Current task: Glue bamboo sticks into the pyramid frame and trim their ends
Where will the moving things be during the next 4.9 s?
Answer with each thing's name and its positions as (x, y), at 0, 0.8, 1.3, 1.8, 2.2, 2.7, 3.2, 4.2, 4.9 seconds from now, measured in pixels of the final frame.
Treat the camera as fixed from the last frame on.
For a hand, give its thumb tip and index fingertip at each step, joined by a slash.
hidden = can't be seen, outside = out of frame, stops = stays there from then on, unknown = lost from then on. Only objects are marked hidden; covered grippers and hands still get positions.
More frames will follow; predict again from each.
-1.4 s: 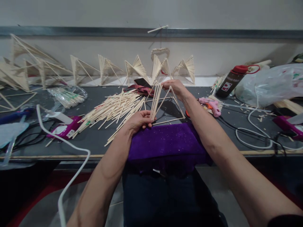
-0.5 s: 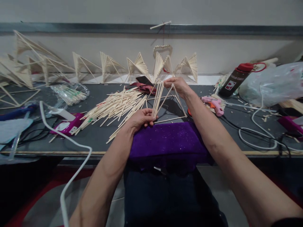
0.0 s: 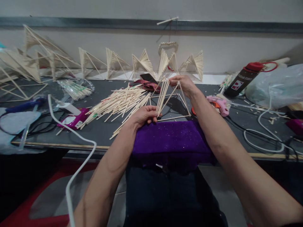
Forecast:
single bamboo stick: (164, 99) (164, 100) (164, 99) (164, 98) (176, 72) (175, 94) (186, 97) (186, 103) (188, 104)
red and yellow handled scissors: (193, 111) (193, 111) (193, 111) (193, 111) (193, 111) (193, 111) (200, 107) (209, 104) (214, 106)
left hand: (161, 115)/(162, 114) (161, 116)/(162, 115) (161, 116)/(161, 115) (161, 116)/(161, 115) (160, 114)/(161, 113) (183, 92)/(181, 87) (193, 102)/(193, 103) (192, 106)/(192, 108) (195, 108)/(195, 109)
right hand: (169, 82)/(168, 82) (169, 82)/(168, 83) (169, 82)/(168, 83) (169, 82)/(168, 82) (185, 63)/(183, 66) (203, 83)/(196, 88) (203, 107)/(207, 106) (208, 104)/(206, 105) (217, 108)/(209, 103)

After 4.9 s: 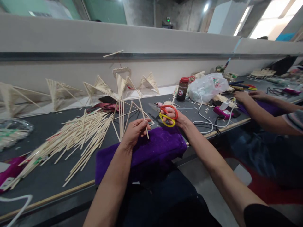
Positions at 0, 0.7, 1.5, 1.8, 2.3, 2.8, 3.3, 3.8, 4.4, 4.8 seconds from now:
single bamboo stick: (144, 119) (145, 119) (145, 119) (140, 113) (149, 123) (154, 127) (155, 129) stops
red and yellow handled scissors: (166, 114) (171, 111) (161, 104) (151, 118) (166, 123) (170, 125) (165, 127) stops
left hand: (149, 121)/(151, 121) (150, 122)/(152, 121) (150, 122)/(151, 120) (146, 117)/(147, 117) (153, 125)/(153, 120) (158, 131)/(157, 131) (159, 132)/(159, 132) (160, 132)/(161, 131) (161, 132)/(162, 131) (161, 132)/(162, 134)
right hand: (167, 115)/(162, 113) (173, 108)/(171, 109) (159, 99)/(159, 102) (150, 125)/(151, 114) (164, 129)/(167, 111) (165, 132)/(166, 117) (161, 133)/(162, 117) (160, 135)/(162, 116) (160, 131)/(160, 118) (162, 129)/(159, 120)

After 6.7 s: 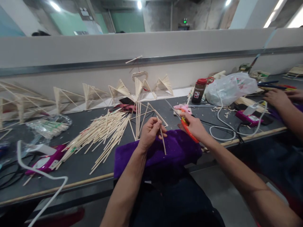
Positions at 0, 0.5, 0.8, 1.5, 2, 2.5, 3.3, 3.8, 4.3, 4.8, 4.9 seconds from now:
single bamboo stick: (162, 137) (164, 137) (164, 137) (165, 133) (161, 113) (142, 111) (142, 115) (144, 117) stops
red and yellow handled scissors: (184, 124) (185, 124) (186, 124) (195, 127) stops
left hand: (162, 121)/(160, 123) (165, 122)/(162, 124) (165, 122)/(162, 124) (155, 118)/(155, 119) (147, 120)/(149, 122) (138, 124)/(139, 128) (139, 131)/(140, 130) (141, 134)/(142, 131) stops
right hand: (180, 125)/(179, 116) (187, 124)/(188, 117) (187, 123)/(189, 115) (174, 131)/(167, 126) (167, 111)/(166, 109) (146, 91)/(145, 88) (143, 95)/(146, 96) (144, 98)/(146, 99) (144, 101)/(145, 102) stops

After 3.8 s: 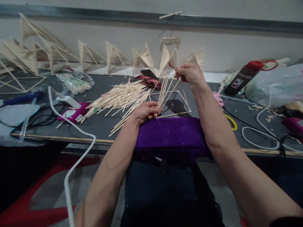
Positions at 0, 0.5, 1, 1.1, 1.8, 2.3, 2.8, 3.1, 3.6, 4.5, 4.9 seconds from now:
right hand: (175, 69)/(177, 72) (173, 74)/(175, 75) (173, 74)/(175, 76) (173, 75)/(174, 76) (172, 76)/(173, 77) (171, 77)/(171, 78) (170, 77)/(170, 78) (169, 77)/(170, 79) (170, 78)/(169, 80) (170, 78)/(170, 79) (171, 78)/(172, 80)

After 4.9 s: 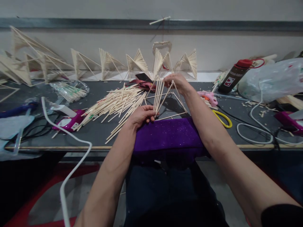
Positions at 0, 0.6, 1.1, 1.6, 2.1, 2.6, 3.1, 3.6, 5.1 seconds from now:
single bamboo stick: (160, 97) (160, 97) (160, 97) (160, 97) (160, 97) (160, 97) (160, 97) (160, 97) (166, 93)
left hand: (158, 113)/(158, 113) (159, 114)/(159, 113) (158, 113)/(159, 113) (159, 114)/(159, 113) (159, 114)/(159, 113) (159, 114)/(158, 113) (159, 114)/(158, 113) (158, 114)/(158, 113) (157, 107)/(158, 106)
right hand: (165, 81)/(165, 83) (165, 79)/(166, 83) (163, 80)/(165, 83) (164, 80)/(165, 82) (163, 80)/(163, 82) (162, 80)/(163, 80) (163, 80)/(164, 81) (163, 81)/(164, 82) (172, 78)/(172, 80)

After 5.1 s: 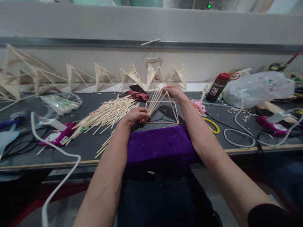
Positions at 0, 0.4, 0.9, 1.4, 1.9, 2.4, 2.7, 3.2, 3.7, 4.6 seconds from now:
partly filled bamboo pyramid frame: (163, 107) (164, 107) (163, 109) (161, 111) (162, 111) (161, 110) (160, 110) stops

